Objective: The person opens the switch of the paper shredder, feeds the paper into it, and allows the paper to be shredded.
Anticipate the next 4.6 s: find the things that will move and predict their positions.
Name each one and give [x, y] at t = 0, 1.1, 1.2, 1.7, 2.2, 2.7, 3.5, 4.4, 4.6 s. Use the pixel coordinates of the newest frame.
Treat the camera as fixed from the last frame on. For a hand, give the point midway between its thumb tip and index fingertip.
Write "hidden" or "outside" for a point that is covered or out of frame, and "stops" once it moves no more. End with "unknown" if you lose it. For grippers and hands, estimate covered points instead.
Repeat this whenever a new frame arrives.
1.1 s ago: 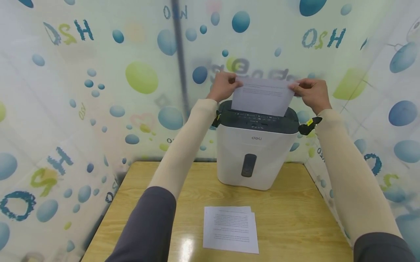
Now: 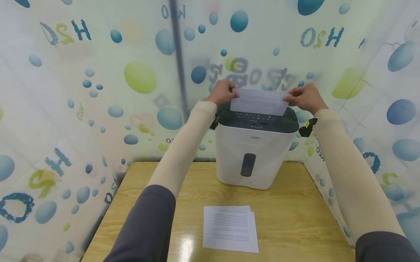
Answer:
left hand: [233, 95] [239, 100] [240, 98] [232, 95] [216, 99] [201, 118] [194, 158] [205, 201] [208, 209]
right hand: [281, 98] [273, 105] [273, 104] [276, 106] [284, 111] [289, 123] [279, 161] [253, 200] [247, 209]

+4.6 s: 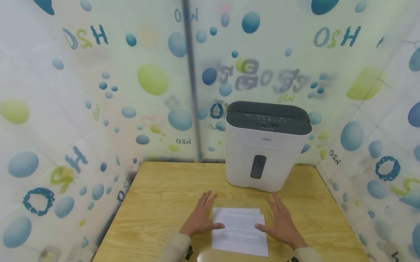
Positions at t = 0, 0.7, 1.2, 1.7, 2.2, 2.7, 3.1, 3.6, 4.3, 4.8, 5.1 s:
printed paper sheet: [240, 233] [238, 233] [238, 232] [240, 233] [241, 237] [240, 235] [241, 231] [245, 212] [253, 182] [257, 165] [260, 154]
left hand: [217, 210] [221, 230] [221, 231] [220, 231] [216, 218] [217, 218] [218, 212] [222, 196] [227, 166] [230, 148] [233, 137]
right hand: [257, 211] [247, 230] [247, 230] [252, 221] [252, 220] [254, 217] [258, 212] [263, 197] [274, 171] [280, 154] [285, 143]

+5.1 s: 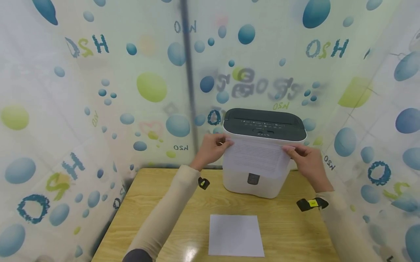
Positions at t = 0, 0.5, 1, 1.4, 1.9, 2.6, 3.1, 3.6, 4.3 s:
printed paper sheet: [257, 158] [263, 141] [268, 124] [269, 110] [269, 102] [268, 104] [267, 105] [266, 108] [265, 112]
left hand: [230, 142] [234, 123] [239, 105] [241, 93] [242, 86] [245, 90] [244, 91] [241, 97] [241, 103]
right hand: [281, 148] [288, 128] [295, 109] [295, 95] [293, 87] [290, 92] [289, 93] [286, 98] [284, 106]

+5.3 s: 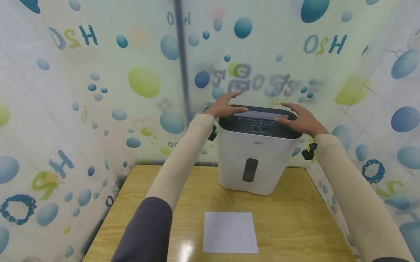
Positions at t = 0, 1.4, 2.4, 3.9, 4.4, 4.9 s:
left hand: [240, 101] [202, 120] [191, 174] [213, 231] stops
right hand: [275, 111] [294, 126] [283, 170] [240, 223] [239, 226] [243, 219]

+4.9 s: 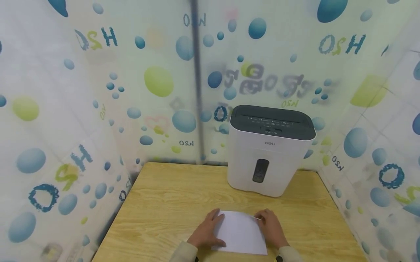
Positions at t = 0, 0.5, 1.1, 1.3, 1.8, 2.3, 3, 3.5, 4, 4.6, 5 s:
blank white paper sheet: [240, 232] [237, 234] [238, 232] [239, 231] [241, 224] [243, 214] [250, 192] [256, 172] [261, 156] [269, 137] [273, 122]
left hand: [221, 230] [216, 217] [217, 214] [218, 213] [220, 208] [221, 199] [225, 178] [229, 158] [233, 141] [241, 118] [244, 105]
right hand: [252, 220] [255, 219] [255, 215] [257, 214] [260, 209] [263, 202] [271, 183] [279, 163] [287, 149] [299, 127] [305, 111]

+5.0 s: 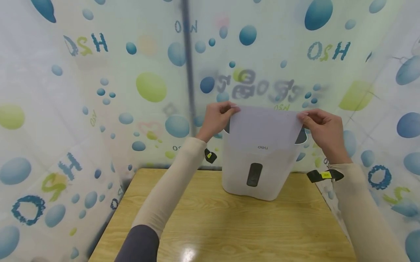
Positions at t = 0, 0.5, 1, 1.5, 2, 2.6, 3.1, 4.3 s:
blank white paper sheet: [264, 127] [269, 109] [269, 101] [268, 103] [267, 105] [267, 106] [265, 106] [266, 112]
left hand: [236, 109] [241, 91] [243, 84] [244, 87] [244, 89] [244, 92] [242, 92] [243, 103]
right hand: [296, 115] [301, 97] [298, 89] [294, 92] [292, 95] [291, 96] [289, 95] [289, 108]

